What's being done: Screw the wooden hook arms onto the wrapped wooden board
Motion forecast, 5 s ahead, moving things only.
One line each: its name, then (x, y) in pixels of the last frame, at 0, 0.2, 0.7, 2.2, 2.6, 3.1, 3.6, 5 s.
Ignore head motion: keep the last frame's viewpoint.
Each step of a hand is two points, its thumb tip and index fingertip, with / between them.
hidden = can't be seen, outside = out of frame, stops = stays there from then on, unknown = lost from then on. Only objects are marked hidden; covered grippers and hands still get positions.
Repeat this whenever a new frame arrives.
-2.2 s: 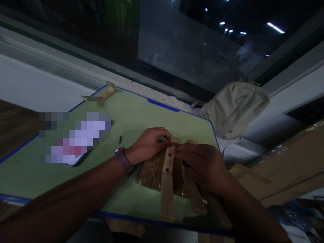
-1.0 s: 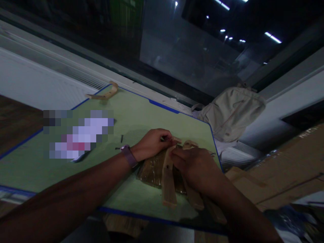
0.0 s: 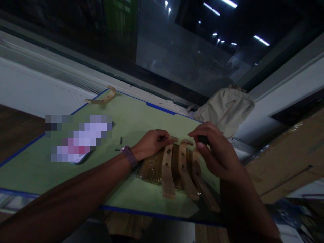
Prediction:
black-handled screwdriver: (202, 140) (209, 137) (186, 138) (186, 137) (183, 138) (183, 142) (183, 139) (184, 137)
right hand: (196, 144)/(188, 138) (210, 140)/(201, 133) (185, 138)/(182, 133) (181, 138)/(176, 130) (184, 136)/(176, 129) (183, 141)/(170, 131) (179, 141)/(171, 128) (176, 138)/(174, 129)

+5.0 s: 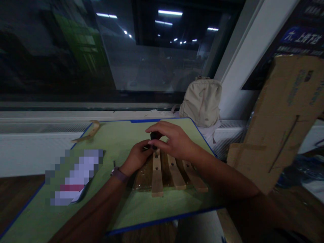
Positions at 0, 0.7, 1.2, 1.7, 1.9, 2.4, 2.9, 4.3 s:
black-handled screwdriver: (155, 139) (149, 145) (148, 147) (152, 143) (159, 141) (156, 141) (151, 144) (158, 141)
right hand: (148, 143)/(145, 136) (148, 148)/(139, 145) (149, 148)/(132, 141) (152, 142)/(137, 137) (149, 144)/(146, 138) (148, 147)/(144, 139) (148, 147)/(141, 140) (150, 145)/(150, 139)

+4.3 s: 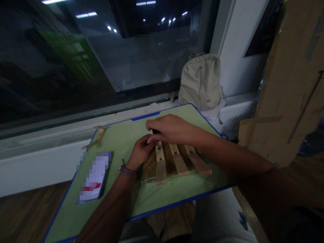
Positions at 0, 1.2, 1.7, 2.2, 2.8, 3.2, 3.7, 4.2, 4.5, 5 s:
black-handled screwdriver: (156, 134) (152, 139) (152, 138) (151, 138) (155, 133) (156, 133) (151, 135) (151, 136) (149, 138) (150, 140)
right hand: (149, 138)/(148, 133) (151, 142)/(140, 142) (150, 140)/(139, 140) (153, 140)/(139, 137) (152, 136)/(147, 131) (152, 136)/(150, 132) (148, 141)/(147, 139) (147, 140)/(144, 136) (145, 142)/(147, 140) (148, 148)/(138, 136)

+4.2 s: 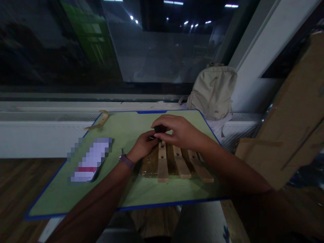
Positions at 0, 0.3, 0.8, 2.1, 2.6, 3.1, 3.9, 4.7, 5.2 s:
black-handled screwdriver: (160, 132) (157, 134) (157, 136) (163, 134) (164, 135) (162, 133) (165, 132) (167, 132) (164, 131)
right hand: (156, 135)/(154, 130) (154, 137)/(155, 135) (153, 143)/(146, 129) (163, 135)/(154, 137) (163, 131)/(158, 134) (164, 133)/(153, 128) (161, 134)/(162, 134) (161, 133)/(168, 133) (160, 134)/(157, 130)

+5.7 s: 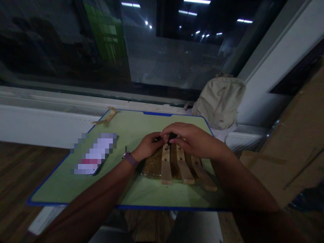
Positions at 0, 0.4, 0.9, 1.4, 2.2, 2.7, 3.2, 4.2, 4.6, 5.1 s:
left hand: (168, 140)/(167, 141) (167, 140)/(165, 142) (168, 140)/(168, 141) (147, 134)/(140, 124) (151, 127)/(155, 127) (161, 145)/(165, 144) (164, 155)/(167, 146) (165, 155)/(169, 146) stops
right hand: (171, 140)/(163, 140) (164, 134)/(162, 130) (163, 134)/(168, 133) (165, 133)/(170, 133) (163, 135)/(165, 133) (166, 139)/(164, 138) (172, 143)/(165, 140) (171, 138)/(165, 134) (168, 131)/(177, 135) (170, 135)/(177, 136)

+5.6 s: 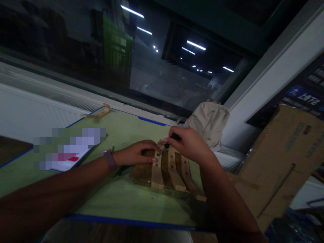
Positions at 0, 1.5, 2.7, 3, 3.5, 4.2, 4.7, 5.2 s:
left hand: (157, 160)/(162, 153) (154, 160)/(158, 152) (154, 163)/(160, 151) (154, 163)/(159, 151) (152, 165)/(160, 151) stops
right hand: (164, 140)/(170, 141) (160, 142)/(163, 138) (163, 142)/(166, 140) (161, 143)/(163, 142) (166, 144)/(165, 140) (163, 139)/(169, 138) stops

